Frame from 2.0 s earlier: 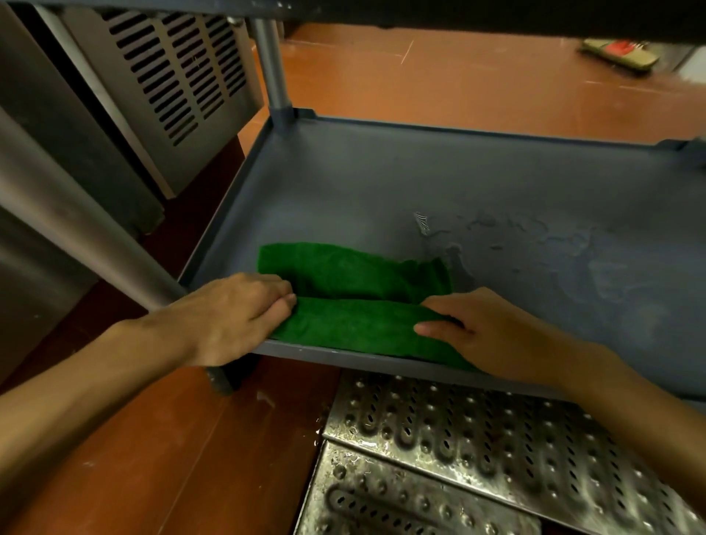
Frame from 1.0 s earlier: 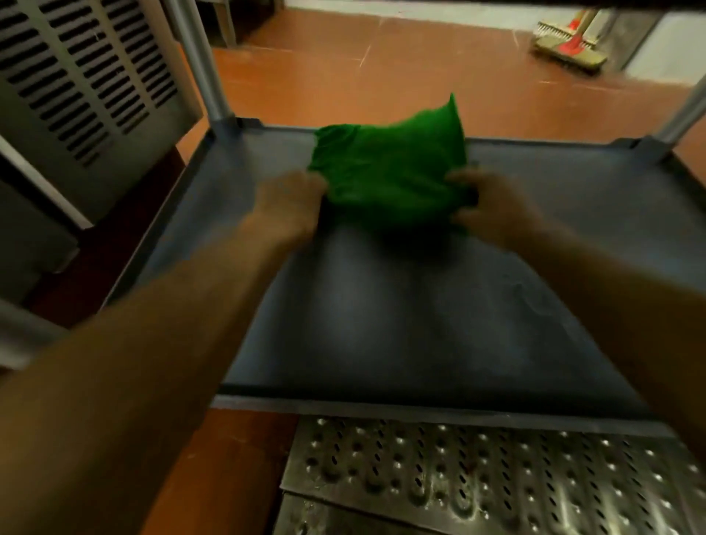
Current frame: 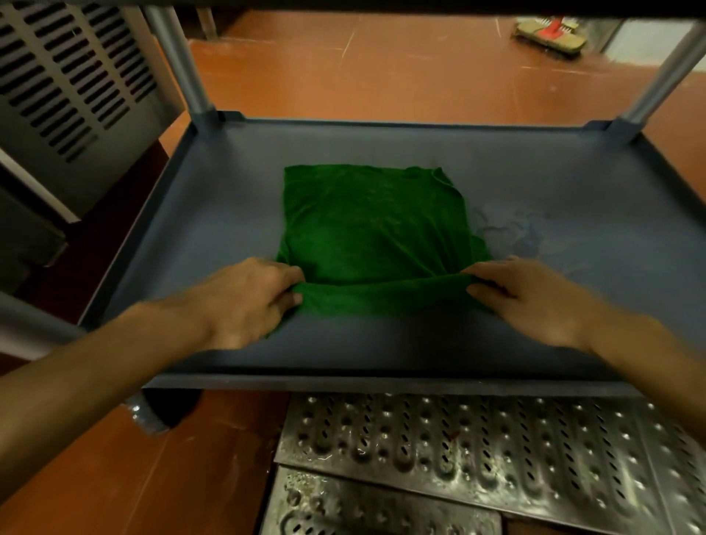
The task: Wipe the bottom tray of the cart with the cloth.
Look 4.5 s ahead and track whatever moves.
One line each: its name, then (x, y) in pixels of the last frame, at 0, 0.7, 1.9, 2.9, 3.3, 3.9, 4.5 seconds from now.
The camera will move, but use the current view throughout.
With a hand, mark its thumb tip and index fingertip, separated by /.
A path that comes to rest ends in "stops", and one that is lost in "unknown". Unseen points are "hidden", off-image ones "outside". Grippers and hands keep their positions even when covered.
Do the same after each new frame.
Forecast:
green cloth: (377, 239) (392, 328) (397, 339) (500, 213) (532, 174) (519, 210) (526, 269)
left hand: (300, 292)/(298, 296) (307, 285)/(297, 306) (337, 346)/(328, 352) unknown
right hand: (469, 283)/(459, 285) (494, 283)/(491, 301) (458, 357)/(455, 364) unknown

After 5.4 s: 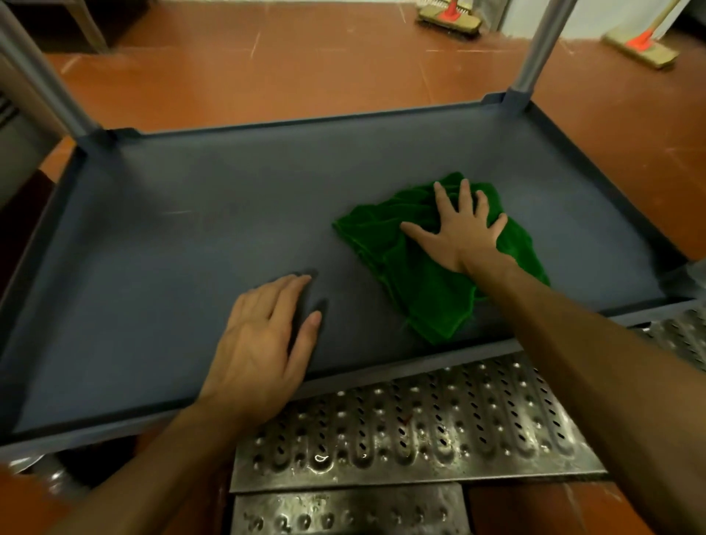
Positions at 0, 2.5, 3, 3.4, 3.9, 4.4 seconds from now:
green cloth: (436, 256) (522, 234) (371, 236) (193, 298) (189, 302) (435, 274)
left hand: (313, 314)/(305, 279) (147, 350)/(140, 292) (138, 333)/(124, 282) (118, 327)/(93, 270) (111, 310)/(109, 266) (116, 310)/(105, 267)
right hand: (405, 223)/(440, 184) (492, 203)/(511, 187) (323, 210)/(342, 184) (90, 330)/(92, 282) (150, 313)/(134, 275) (431, 272)/(421, 237)

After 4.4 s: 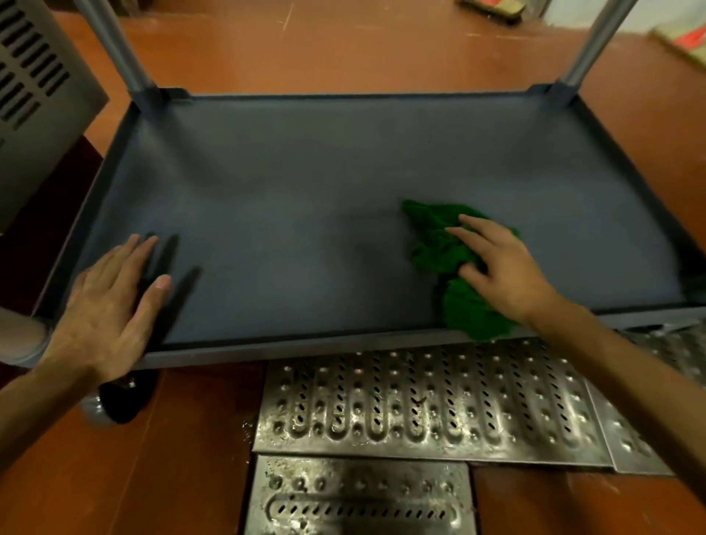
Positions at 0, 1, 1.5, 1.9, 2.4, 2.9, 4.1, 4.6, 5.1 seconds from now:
green cloth: (461, 265) (311, 271) (222, 261) (276, 195) (444, 207) (398, 223) (367, 193) (250, 250) (396, 228)
left hand: (162, 276)/(149, 235) (169, 287)/(153, 241) (178, 277)/(129, 225) (173, 266)/(138, 221) (182, 285)/(179, 283) (304, 354)/(274, 346) (307, 353)/(275, 353) (304, 344)/(275, 337) (306, 343)/(276, 343)
right hand: (458, 263)/(450, 228) (255, 280)/(264, 233) (163, 270)/(153, 228) (260, 177)/(257, 150) (443, 193)/(449, 172) (373, 197)/(386, 177) (357, 168)/(372, 145) (223, 267)/(215, 227) (404, 211)/(411, 188)

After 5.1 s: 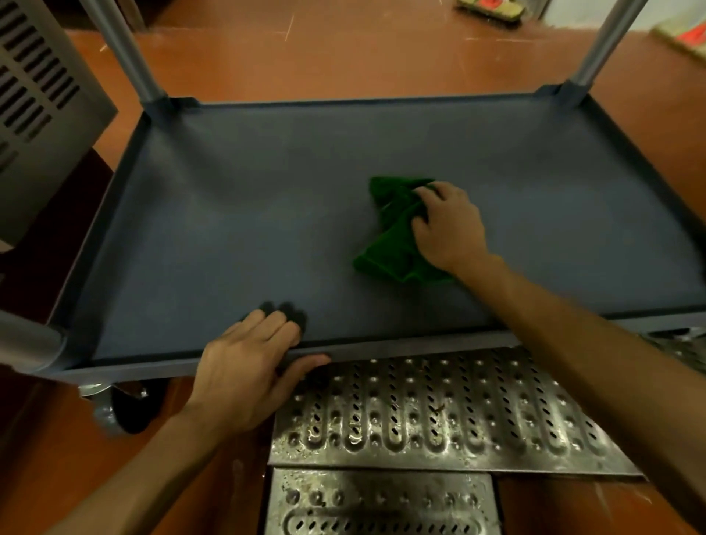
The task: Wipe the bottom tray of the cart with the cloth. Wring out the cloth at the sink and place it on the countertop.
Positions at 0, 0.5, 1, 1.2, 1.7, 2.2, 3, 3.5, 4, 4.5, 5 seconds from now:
green cloth: (408, 232) (369, 210) (296, 277) (316, 308) hidden hidden hidden hidden hidden hidden hidden
left hand: (324, 352)/(292, 352) (324, 346)/(297, 340) (312, 321)/(282, 346) (260, 290)/(294, 320) unknown
right hand: (417, 215)/(423, 191) (364, 193)/(375, 177) (309, 258)/(317, 244) (290, 274)/(311, 271) unknown

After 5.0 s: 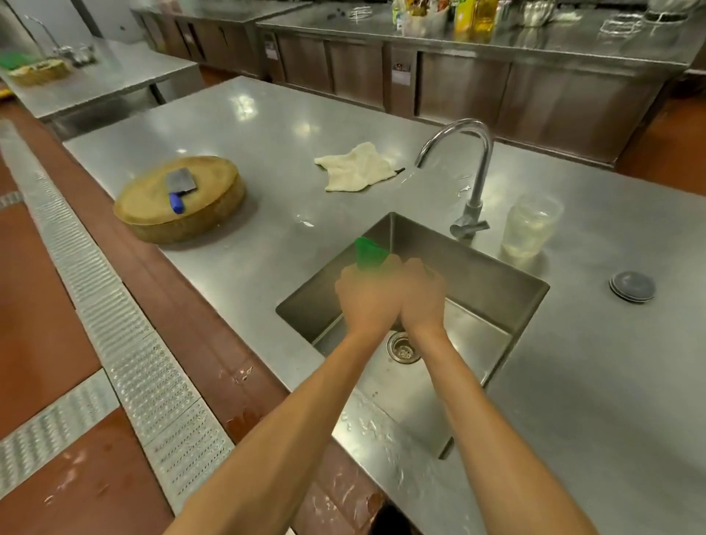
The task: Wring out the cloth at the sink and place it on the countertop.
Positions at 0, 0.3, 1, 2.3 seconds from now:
green cloth: (377, 265) (382, 273) (402, 255) (225, 281)
left hand: (392, 264)/(390, 281) (372, 254)/(368, 256) (418, 244)/(399, 264) (227, 249)/(221, 267)
right hand: (408, 266)/(400, 286) (389, 268)/(415, 244) (423, 266)/(387, 278) (229, 258)/(245, 266)

